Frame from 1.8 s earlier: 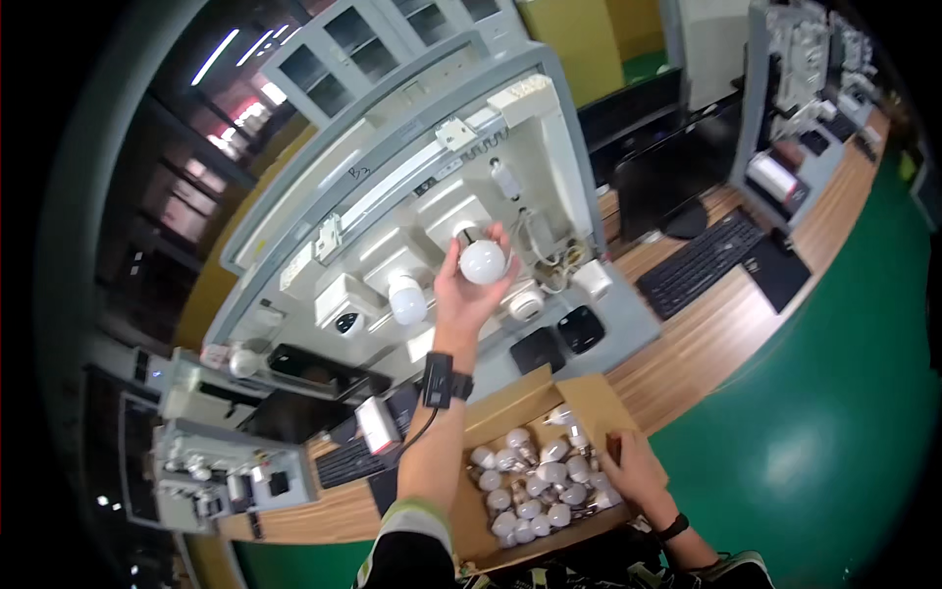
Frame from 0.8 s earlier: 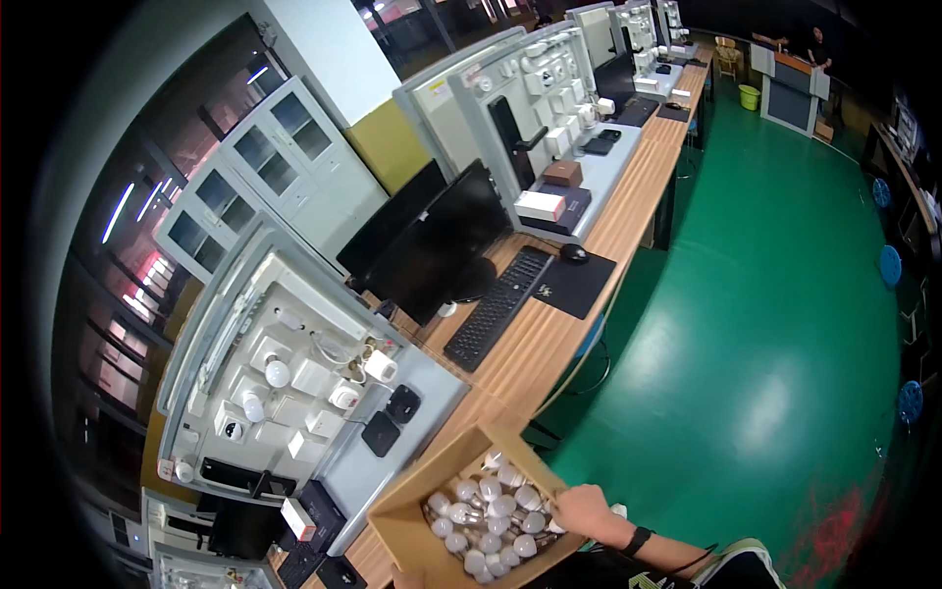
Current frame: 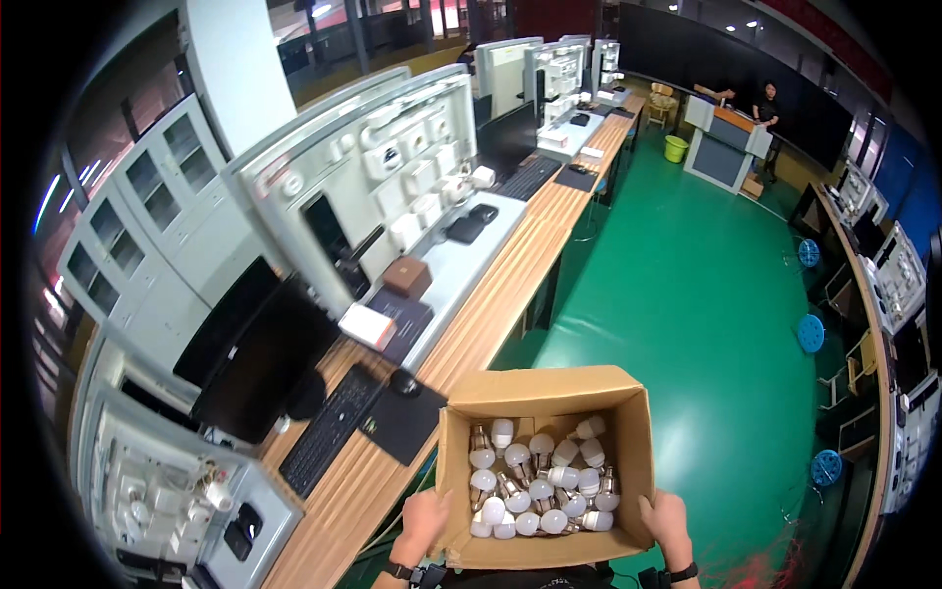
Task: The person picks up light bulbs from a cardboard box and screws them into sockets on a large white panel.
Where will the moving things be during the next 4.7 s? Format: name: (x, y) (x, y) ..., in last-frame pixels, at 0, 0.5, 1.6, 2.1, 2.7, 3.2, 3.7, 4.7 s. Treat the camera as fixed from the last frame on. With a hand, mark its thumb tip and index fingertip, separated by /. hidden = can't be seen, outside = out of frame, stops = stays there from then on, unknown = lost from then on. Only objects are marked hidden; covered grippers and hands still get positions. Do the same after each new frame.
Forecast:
cardboard box of bulbs: (545, 471) (574, 337) (510, 246) (518, 272) (520, 263) (518, 268) stops
round bulb with silver neck: (542, 448) (542, 448) (542, 448) (542, 448) (508, 310) (474, 124) (460, 110) (461, 112)
left hand: (455, 496)/(440, 502) (504, 377)/(491, 395) (479, 297)/(471, 310) (472, 308)/(461, 315) (487, 303)/(473, 304) (482, 305)/(467, 311) (481, 315)/(466, 318) (482, 309)/(470, 321)
right hand: (641, 498)/(649, 500) (657, 338)/(665, 343) (533, 198)/(531, 199) (511, 284)/(499, 284) (518, 290)/(497, 281) (471, 136)/(472, 120) (451, 129)/(455, 117) (454, 120)/(449, 131)

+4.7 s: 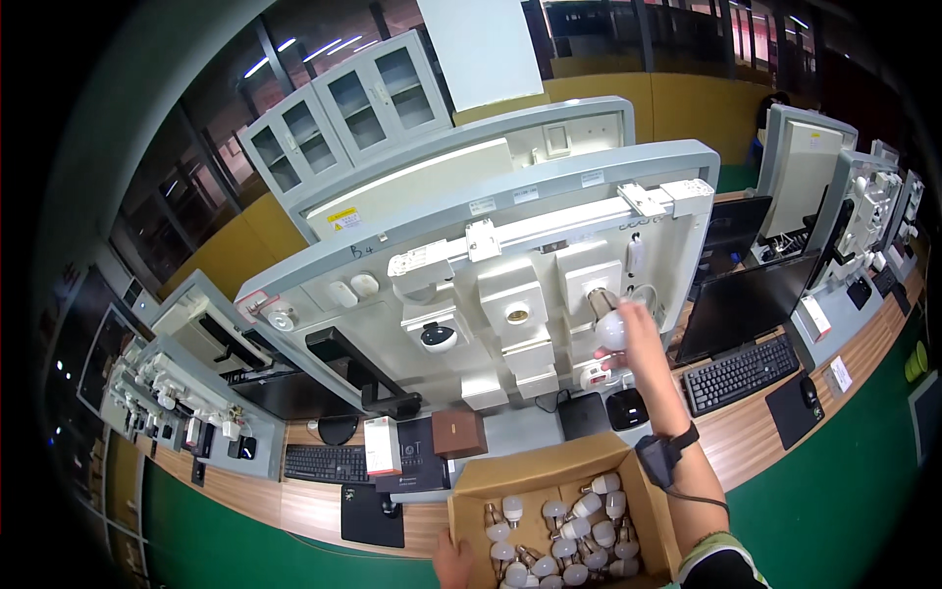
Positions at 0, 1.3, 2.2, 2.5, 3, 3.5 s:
right hand: (620, 302)/(614, 306) (628, 304)/(609, 318) (605, 314)/(625, 291) (609, 313)/(615, 305) (608, 304)/(621, 293) (608, 301)/(606, 304)

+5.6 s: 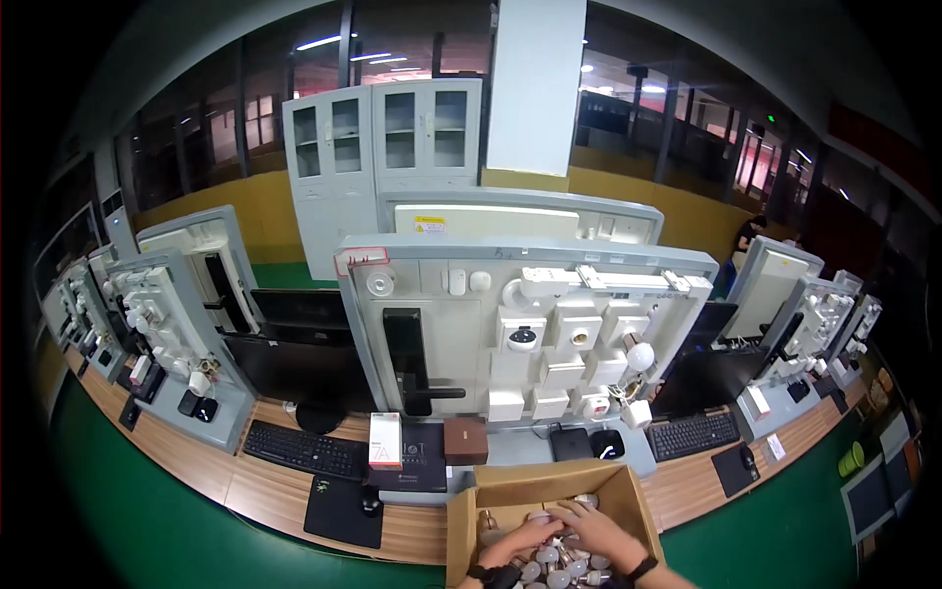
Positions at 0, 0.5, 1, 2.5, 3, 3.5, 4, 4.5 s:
white cylindrical bulb: (539, 520) (578, 374) (587, 346) (576, 348) (583, 348) (581, 352) (583, 348) (577, 356)
left hand: (557, 520)/(556, 527) (493, 515)/(487, 504) (397, 539)/(413, 538) (475, 539)/(456, 524) stops
right hand: (559, 535)/(554, 509) (569, 388)/(585, 367) (576, 346)/(602, 342) (563, 347)/(583, 343) (594, 333)/(572, 340) (581, 341)/(574, 342) (575, 352)/(596, 340) (583, 341)/(574, 356)

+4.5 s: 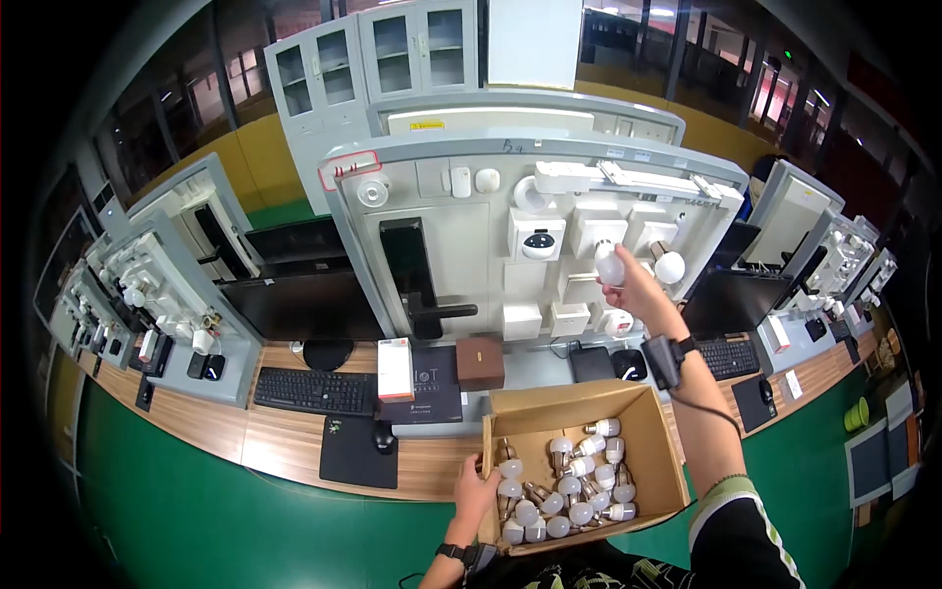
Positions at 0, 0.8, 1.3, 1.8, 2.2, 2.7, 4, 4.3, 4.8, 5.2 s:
cardboard box of bulbs: (578, 468) (583, 469) (584, 469) (578, 472) (578, 472) (585, 456) (576, 462) (578, 458) (591, 447) (588, 436)
left hand: (498, 470)/(479, 456) (500, 468)/(482, 455) (501, 468)/(481, 455) (559, 349)/(566, 348) (585, 260)/(603, 266) (610, 265)/(605, 274) (589, 243)/(598, 263) (596, 247)/(597, 266) (597, 250)/(599, 265) (588, 253)/(608, 258)
right hand: (616, 247)/(605, 264) (601, 257)/(619, 256) (628, 245)/(600, 252) (618, 253)/(595, 265) (609, 270)/(604, 263) (676, 423)/(670, 427) (684, 446)/(680, 450) (692, 454)/(686, 457) (705, 428)/(700, 427) (618, 276)/(635, 274)

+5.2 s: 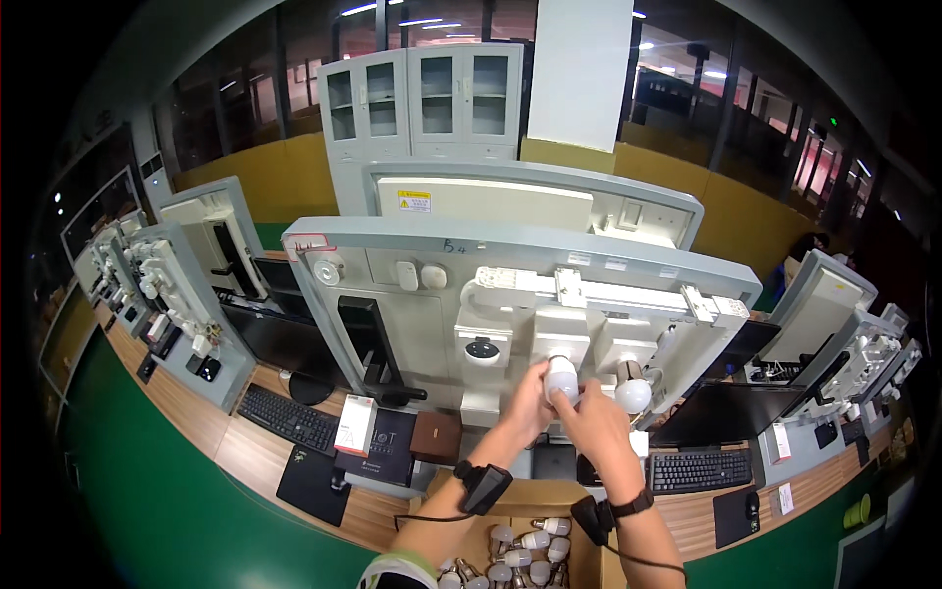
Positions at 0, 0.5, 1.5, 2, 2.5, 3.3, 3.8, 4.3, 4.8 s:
cardboard box of bulbs: (518, 545) (518, 545) (518, 545) (518, 545) (518, 545) (508, 564) (492, 559) outside outside
left hand: (544, 362)/(569, 368) (548, 372)/(595, 379) (550, 370)/(590, 379) (552, 368)/(585, 374) (558, 361)/(576, 375) (472, 579)/(472, 564) (406, 555)/(405, 540) outside (739, 583)/(731, 577)
right hand: (561, 398)/(591, 394) (566, 390)/(581, 404) (592, 393)/(562, 413) (567, 393)/(563, 412) (559, 391)/(550, 409) outside outside outside outside

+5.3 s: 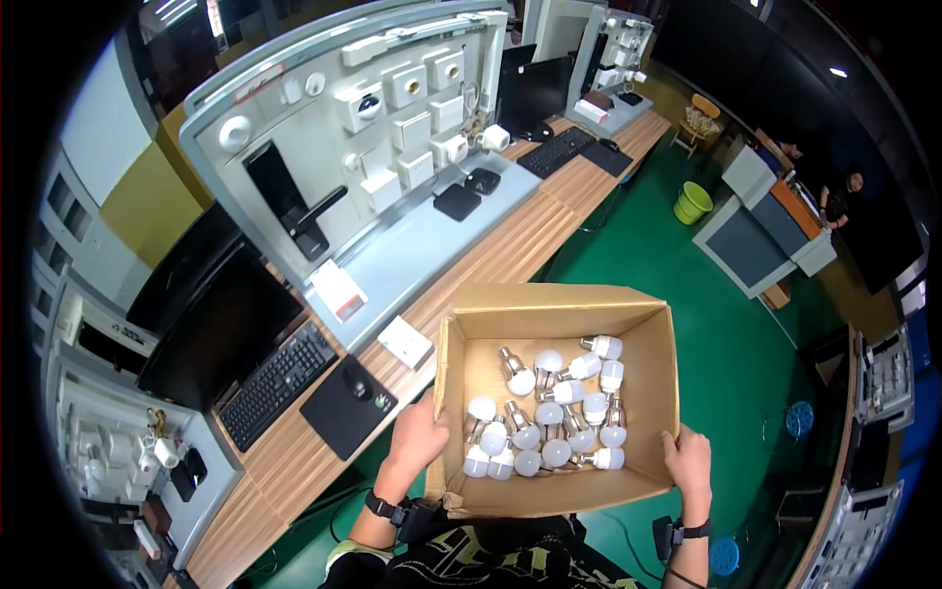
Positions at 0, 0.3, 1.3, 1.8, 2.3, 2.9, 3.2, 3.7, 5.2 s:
cardboard box of bulbs: (556, 401) (538, 311) (503, 275) (497, 285) (503, 277) (499, 277) (498, 271) (496, 262) (484, 255)
round bulb with silver neck: (518, 378) (518, 378) (468, 286) (472, 208) (462, 87) (462, 87) (459, 82) (465, 84) (453, 86)
left hand: (444, 412)/(441, 395) (451, 346)/(438, 336) (426, 299)/(406, 295) (421, 303)/(403, 303) (417, 298)/(399, 298) (418, 296)/(402, 297) (419, 293)/(403, 294) (423, 293)/(406, 290) (434, 291)/(408, 289)
right hand: (665, 434)/(671, 438) (636, 310)/(643, 314) (471, 282)/(465, 266) (473, 190)/(469, 183) (463, 84)/(467, 69) (465, 70)/(454, 83) (450, 82)/(465, 64) (460, 71)/(466, 76) (462, 79)/(466, 74)

